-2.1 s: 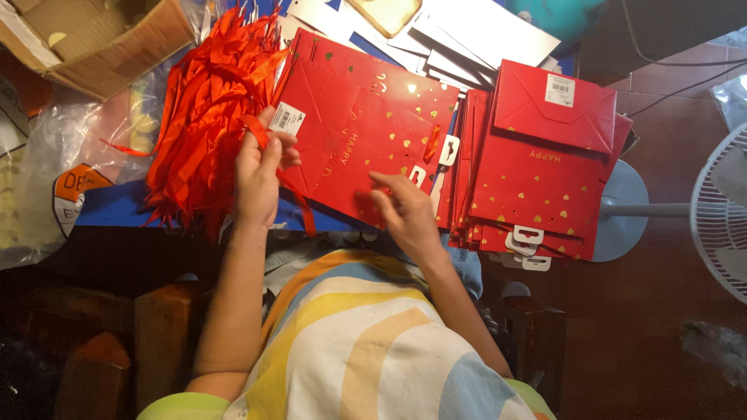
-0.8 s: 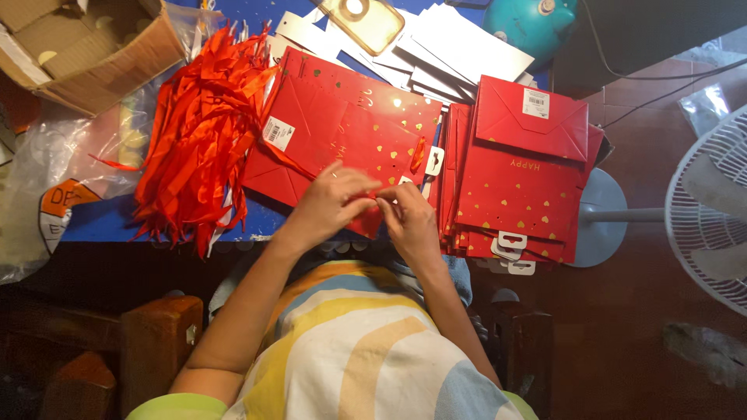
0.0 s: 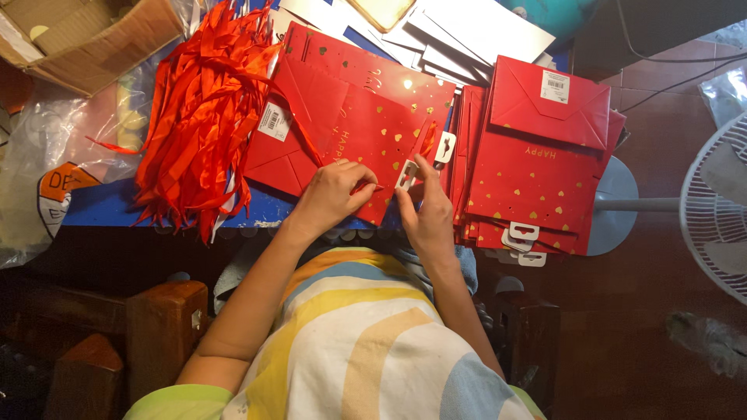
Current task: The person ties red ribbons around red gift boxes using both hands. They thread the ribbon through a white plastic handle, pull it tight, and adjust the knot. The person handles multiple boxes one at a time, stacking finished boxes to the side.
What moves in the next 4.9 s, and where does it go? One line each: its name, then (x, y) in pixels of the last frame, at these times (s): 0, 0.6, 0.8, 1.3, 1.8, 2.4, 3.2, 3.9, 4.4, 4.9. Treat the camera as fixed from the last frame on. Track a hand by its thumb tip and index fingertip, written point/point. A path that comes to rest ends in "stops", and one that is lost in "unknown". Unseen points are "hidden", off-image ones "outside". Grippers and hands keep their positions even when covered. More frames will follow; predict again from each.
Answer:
red satin ribbon: (299, 131) (298, 129) (299, 125) (293, 125) (277, 145) (285, 161) (311, 146) (308, 161) (311, 160) (314, 155)
red Valentine's gift bag: (329, 153) (326, 152) (329, 151) (326, 146) (324, 147) (322, 142) (329, 139) stops
left hand: (372, 187)/(369, 183) (373, 190)/(366, 186) (380, 200)/(364, 189) (369, 182)/(361, 180) (373, 180)/(364, 179) (377, 181)/(368, 178) (380, 174)/(373, 172) (386, 177)/(378, 175) (387, 176)/(377, 174) (388, 172)/(376, 168)
right hand: (399, 191)/(419, 156) (385, 194)/(384, 182) (382, 197)/(383, 187) (387, 187)/(384, 183) (379, 183)/(382, 175) (383, 186)/(383, 178) (386, 181)/(389, 170) (389, 182)/(394, 171) (397, 176)/(404, 172) (395, 175)/(403, 171)

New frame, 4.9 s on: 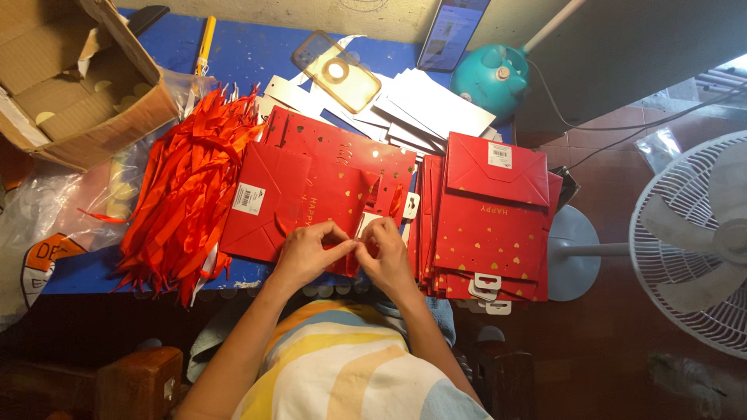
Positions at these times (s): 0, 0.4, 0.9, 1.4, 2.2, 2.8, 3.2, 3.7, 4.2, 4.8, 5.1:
red satin ribbon: (287, 230) (329, 242) (359, 243) (364, 245) (362, 248) (348, 248) (341, 239) (346, 247) (336, 246) (326, 272) (337, 237)
left hand: (354, 243)/(344, 240) (353, 243)/(347, 239) (356, 244)/(346, 240) (354, 244)/(348, 239) (354, 243)/(347, 241) (351, 254)/(351, 244) (341, 234)/(347, 230) (356, 250)/(356, 237) (353, 231)/(350, 227) (358, 246)/(352, 244) (362, 238)/(349, 220)
right hand: (361, 244)/(368, 240) (359, 244)/(362, 233) (375, 231)/(381, 225) (358, 246)/(361, 238) (357, 246)/(360, 241) (357, 245)/(369, 209) (360, 244)/(355, 232) (366, 243)/(358, 227) stops

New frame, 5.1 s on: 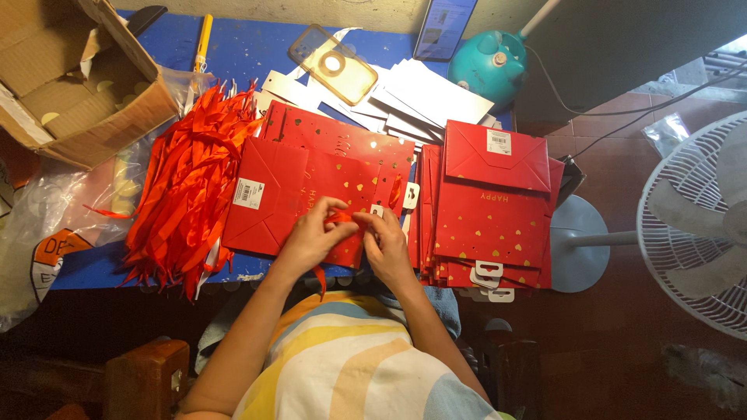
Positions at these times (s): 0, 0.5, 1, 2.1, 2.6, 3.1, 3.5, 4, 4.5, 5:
red satin ribbon: (335, 222) (326, 215) (343, 226) (337, 223) (336, 226) (333, 230) (333, 230) (349, 233) (355, 232) (350, 238)
left hand: (359, 222)/(347, 204) (343, 198)/(343, 203) (363, 242)/(353, 221) (361, 231)/(343, 222) (360, 228)/(350, 217) stops
right hand: (367, 232)/(357, 215) (366, 231)/(357, 216) (371, 223)/(378, 194) (357, 237)/(359, 231) (365, 229)/(364, 218) (364, 232)/(367, 233) (354, 234)/(356, 225) (372, 218)/(372, 213) (370, 218)/(370, 216) (356, 230)/(356, 225)

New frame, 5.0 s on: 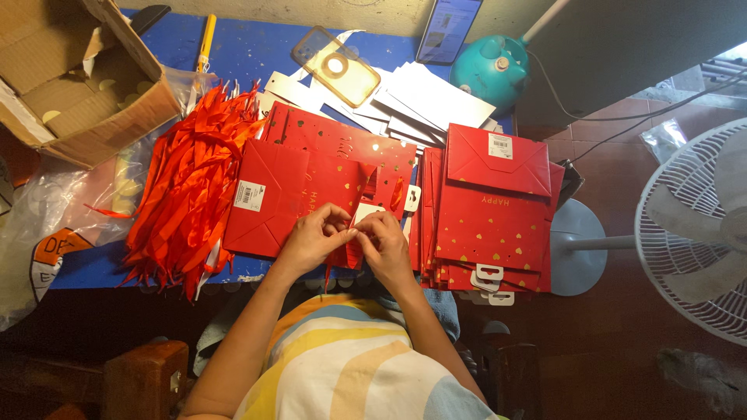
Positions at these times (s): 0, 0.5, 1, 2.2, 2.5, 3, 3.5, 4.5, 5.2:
red satin ribbon: (351, 240) (382, 222) (364, 234) (371, 230) (371, 232) (371, 233) (387, 236) (190, 238) hidden
red Valentine's gift bag: (305, 205) (304, 205) (305, 207) (301, 206) (301, 207) (298, 210) (297, 209) (291, 215) (290, 212)
left hand: (361, 228)/(352, 218) (360, 229)/(351, 217) (359, 227)/(351, 219) (353, 224)/(348, 225) (354, 229)/(351, 229) (356, 224)/(345, 225) (357, 224)/(348, 214) (72, 156)/(89, 160) (301, 241)/(264, 193)
right hand: (357, 232)/(357, 227) (404, 210)/(400, 205) (353, 238)/(354, 229) (358, 233)/(364, 228) (358, 234)/(366, 229) (360, 236)/(366, 225) (375, 223)/(378, 221) (303, 286)/(273, 261) (308, 239)/(303, 219)

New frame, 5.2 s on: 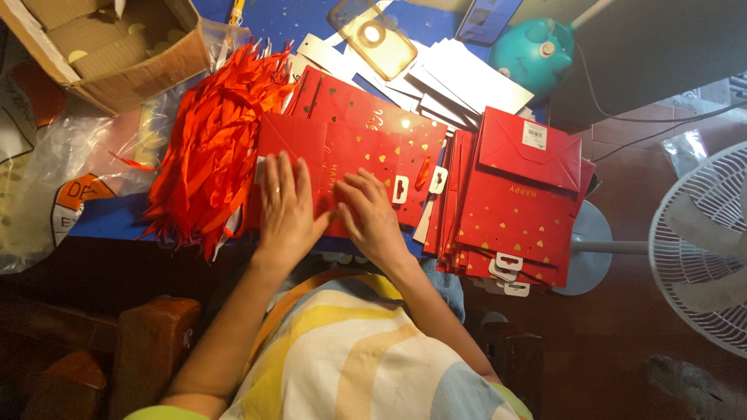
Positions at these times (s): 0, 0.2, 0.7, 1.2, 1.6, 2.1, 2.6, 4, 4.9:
red Valentine's gift bag: (327, 178) (328, 178) (345, 174) (346, 175) (342, 169) (323, 158) (317, 153) (355, 175) (369, 196)
left hand: (331, 209)/(301, 158) (322, 209)/(291, 160) (331, 193)/(314, 163) (336, 197)/(321, 165) (337, 189)/(319, 160) (323, 179)/(304, 148) (320, 177)/(301, 145) (390, 228)/(390, 189) (378, 243)/(373, 243)
right hand: (341, 207)/(338, 187) (333, 201)/(333, 173) (356, 190)/(359, 168) (339, 172)/(348, 172) (353, 116)/(356, 112) outside outside (403, 205)/(428, 173) (384, 231)/(373, 221)

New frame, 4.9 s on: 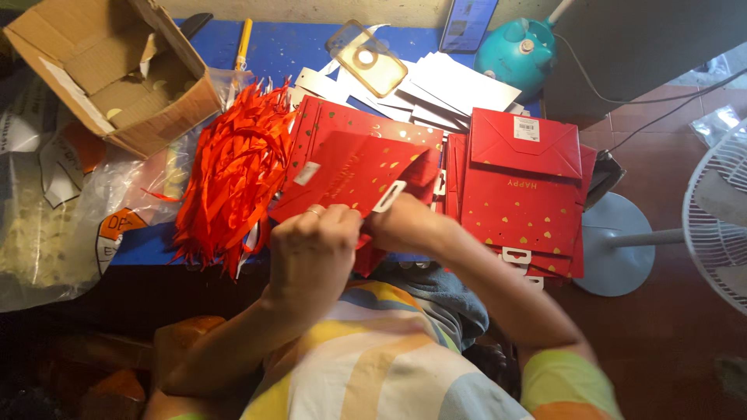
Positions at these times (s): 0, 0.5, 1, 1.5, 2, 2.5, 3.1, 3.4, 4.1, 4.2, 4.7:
red Valentine's gift bag: (348, 190) (361, 180) (350, 168) (343, 147) (338, 108) (349, 119) (352, 130) (356, 128) (354, 161) (355, 176) (354, 192)
white cardboard insert: hidden hidden hidden hidden (415, 142) (417, 152) (489, 85) (466, 84) stops
left hand: (354, 229)/(349, 229) (296, 151)/(293, 140) (274, 141)/(269, 122) (254, 116)/(258, 84) (343, 216)/(340, 196) (340, 178)/(348, 155) (369, 215)/(375, 202) (364, 215)/(368, 202) (305, 170)/(271, 131) (293, 163)/(266, 125) (313, 173)/(289, 123)
right hand: (376, 228)/(365, 219) (355, 193)/(349, 186) (330, 165)/(326, 158) (397, 186)/(380, 169) (463, 176)/(457, 172) (455, 179)/(449, 179) (510, 111)/(504, 107) (489, 117)/(486, 108) (413, 153)/(436, 119) (422, 146)/(440, 117) (405, 163)/(424, 123)

